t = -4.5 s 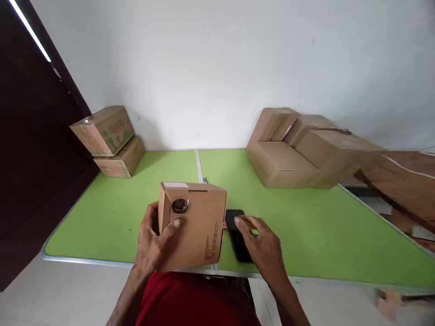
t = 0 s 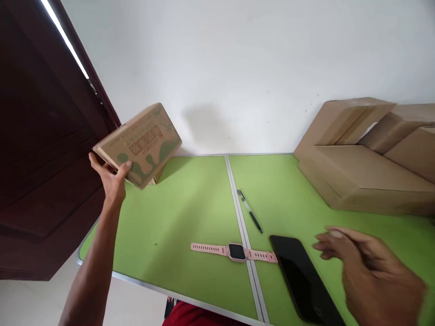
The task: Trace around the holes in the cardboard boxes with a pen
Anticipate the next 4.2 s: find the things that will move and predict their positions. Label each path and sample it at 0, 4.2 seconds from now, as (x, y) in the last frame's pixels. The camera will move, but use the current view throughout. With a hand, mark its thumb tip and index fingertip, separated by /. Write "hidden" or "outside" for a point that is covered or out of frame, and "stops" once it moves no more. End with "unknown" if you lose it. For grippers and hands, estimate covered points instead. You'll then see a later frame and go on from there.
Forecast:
green-printed coconut cardboard box: (139, 145) (233, 274)
left hand: (132, 168)/(95, 157) (172, 292)/(159, 217)
right hand: (310, 229)/(312, 228) (314, 246)/(296, 229)

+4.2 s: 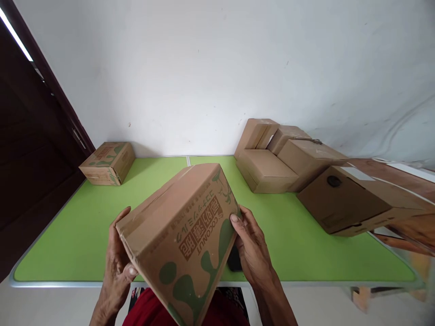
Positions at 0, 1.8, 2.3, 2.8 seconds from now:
green-printed coconut cardboard box: (182, 240) (176, 234) (190, 222) (195, 212)
right hand: (232, 212)/(227, 205) (232, 204)/(226, 182) (243, 198)/(234, 186) (250, 203)/(239, 198)

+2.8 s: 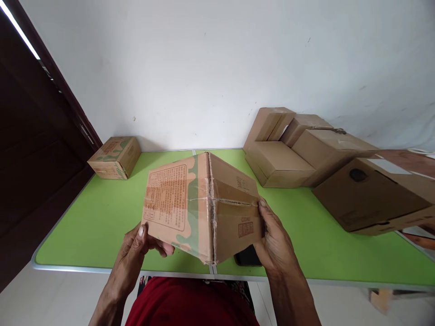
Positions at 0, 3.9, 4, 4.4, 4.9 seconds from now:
green-printed coconut cardboard box: (200, 206) (213, 248) (216, 255) (214, 262) (205, 249)
right hand: (259, 198)/(247, 193) (239, 257)/(238, 204) (243, 259)/(237, 208) (241, 256)/(233, 212) (218, 241)/(217, 209)

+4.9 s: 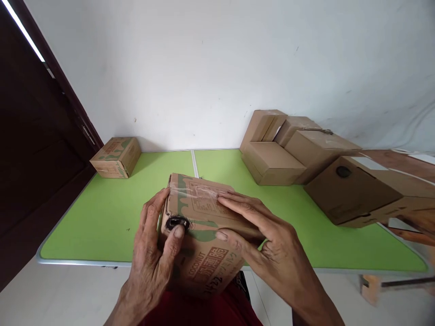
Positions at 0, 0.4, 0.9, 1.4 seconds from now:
green-printed coconut cardboard box: (204, 234) (200, 223) (202, 221) (209, 221)
right hand: (215, 226)/(215, 200) (188, 220)/(193, 200) (192, 219)/(200, 204) (199, 225)/(201, 203)

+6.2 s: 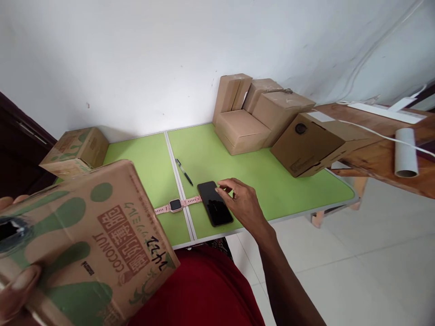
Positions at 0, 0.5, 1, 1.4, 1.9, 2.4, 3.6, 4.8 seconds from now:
green-printed coconut cardboard box: hidden hidden (154, 242) (152, 240) (152, 232) (153, 237) (154, 246) hidden
black and clear pen: (184, 172) (184, 172) (189, 151) (177, 216) (141, 241) (157, 244) (250, 164) (181, 169)
right hand: (219, 188)/(216, 188) (177, 199)/(175, 195) (185, 161)/(192, 167) (186, 207)/(189, 201) (146, 235)/(123, 238) (153, 232)/(144, 245) (220, 157)/(218, 166) (209, 210)/(220, 199)

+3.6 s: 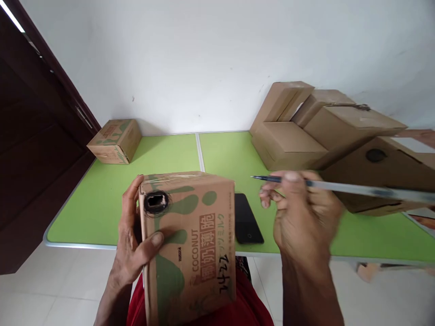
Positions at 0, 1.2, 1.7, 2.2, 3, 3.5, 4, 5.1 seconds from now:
green-printed coconut cardboard box: (189, 246) hidden (186, 247) (194, 251) (201, 241) (206, 235) (205, 238) (191, 240)
black and clear pen: (340, 188) (215, 173) (215, 173) hidden hidden hidden hidden hidden
black smartphone: (247, 220) (247, 220) (249, 221) (303, 240) hidden hidden hidden hidden
right hand: (280, 171)/(271, 180) (233, 222)/(248, 214) (240, 229)/(254, 223) (280, 238)/(279, 232) (223, 194)/(179, 190) (255, 185)/(187, 184) (279, 195)/(191, 190) unknown

